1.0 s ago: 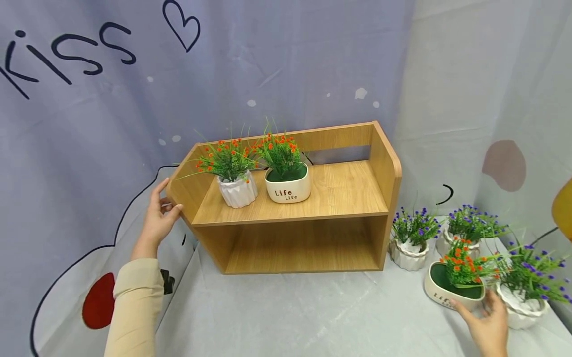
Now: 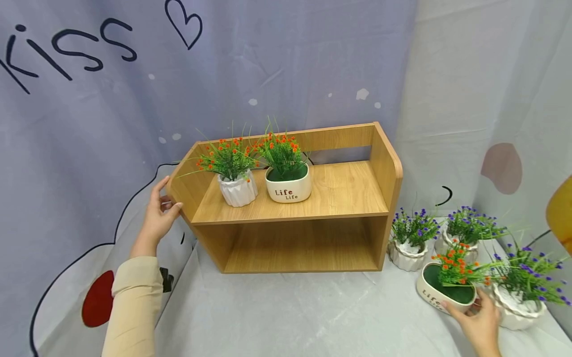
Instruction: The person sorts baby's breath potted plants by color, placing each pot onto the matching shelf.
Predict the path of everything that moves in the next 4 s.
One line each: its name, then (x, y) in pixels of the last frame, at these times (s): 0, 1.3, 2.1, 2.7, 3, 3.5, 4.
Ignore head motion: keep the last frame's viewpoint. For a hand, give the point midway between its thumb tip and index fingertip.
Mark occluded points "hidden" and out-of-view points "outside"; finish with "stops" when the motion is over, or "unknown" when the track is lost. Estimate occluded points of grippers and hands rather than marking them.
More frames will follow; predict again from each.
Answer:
orange flowers in oval Life pot: (448, 284) (446, 286) (441, 276) (430, 261) (419, 253) (393, 237) (373, 217)
right hand: (454, 293) (451, 294) (449, 283) (437, 268) (427, 258) (402, 244) (380, 222)

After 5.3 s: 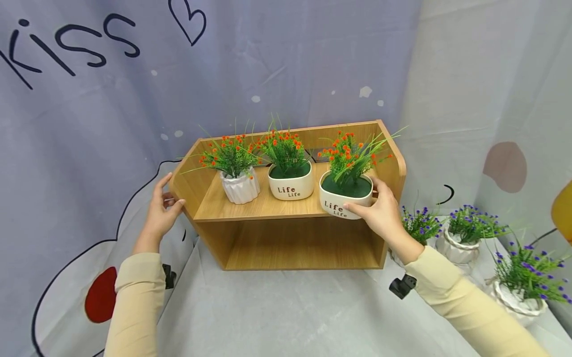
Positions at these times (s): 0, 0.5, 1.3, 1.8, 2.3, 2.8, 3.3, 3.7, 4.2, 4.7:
orange flowers in oval Life pot: (346, 185) (344, 178) (344, 172) stops
right hand: (353, 190) (353, 182) (354, 175) (351, 172) (353, 173) (355, 188) (368, 210) (392, 227) (415, 242) (419, 246)

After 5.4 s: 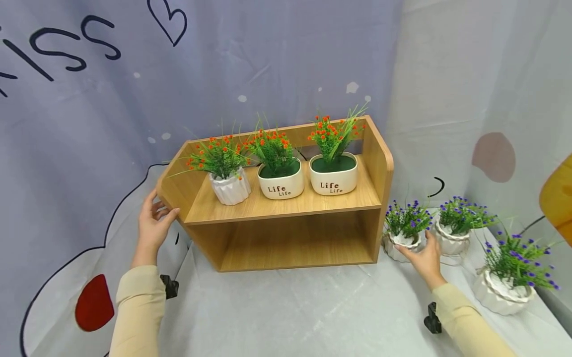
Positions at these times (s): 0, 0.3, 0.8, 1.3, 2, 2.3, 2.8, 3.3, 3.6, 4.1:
purple flowers in round white pot: (404, 235) (403, 236) (402, 235) (403, 235) (402, 239) (404, 238) (406, 244) (405, 254) (401, 263) (387, 280)
right hand: (407, 237) (403, 237) (401, 236) (402, 237) (401, 237) (402, 238) (408, 242) (411, 250) (411, 259) (401, 272)

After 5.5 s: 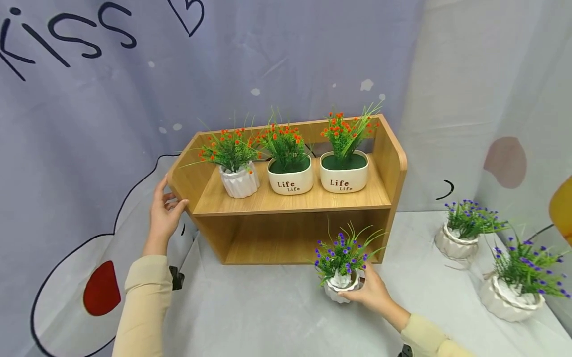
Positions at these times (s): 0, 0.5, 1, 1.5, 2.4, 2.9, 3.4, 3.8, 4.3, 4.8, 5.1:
purple flowers in round white pot: (341, 273) (330, 259) (327, 250) (326, 246) (308, 244) (295, 243) (283, 241) (275, 238) (273, 236) (268, 233) (264, 233)
right hand: (343, 271) (330, 259) (327, 251) (326, 245) (308, 242) (296, 241) (285, 239) (276, 238) (278, 237) (270, 238) (265, 240)

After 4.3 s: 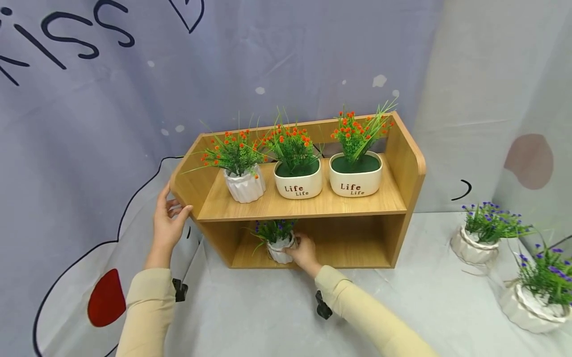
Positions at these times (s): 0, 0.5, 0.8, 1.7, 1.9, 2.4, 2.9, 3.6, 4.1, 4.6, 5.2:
purple flowers in round white pot: (280, 240) (275, 236) (270, 236) stops
right hand: (285, 241) (277, 241) (272, 243) (278, 245) (281, 245) (289, 247) (302, 255) (333, 262) (368, 267) (400, 254) (448, 265)

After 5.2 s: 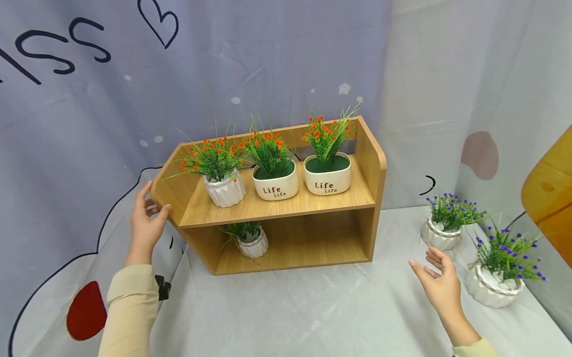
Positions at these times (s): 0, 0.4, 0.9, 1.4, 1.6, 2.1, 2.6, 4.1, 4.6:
purple flowers in round white pot: (499, 272) (499, 272) (499, 272) (499, 272) (499, 272) (500, 273) (500, 273) (494, 270) (482, 267)
right hand: (415, 252) (439, 265) (467, 277) (496, 288) (500, 289) (497, 281) (497, 279) (492, 277) (482, 273)

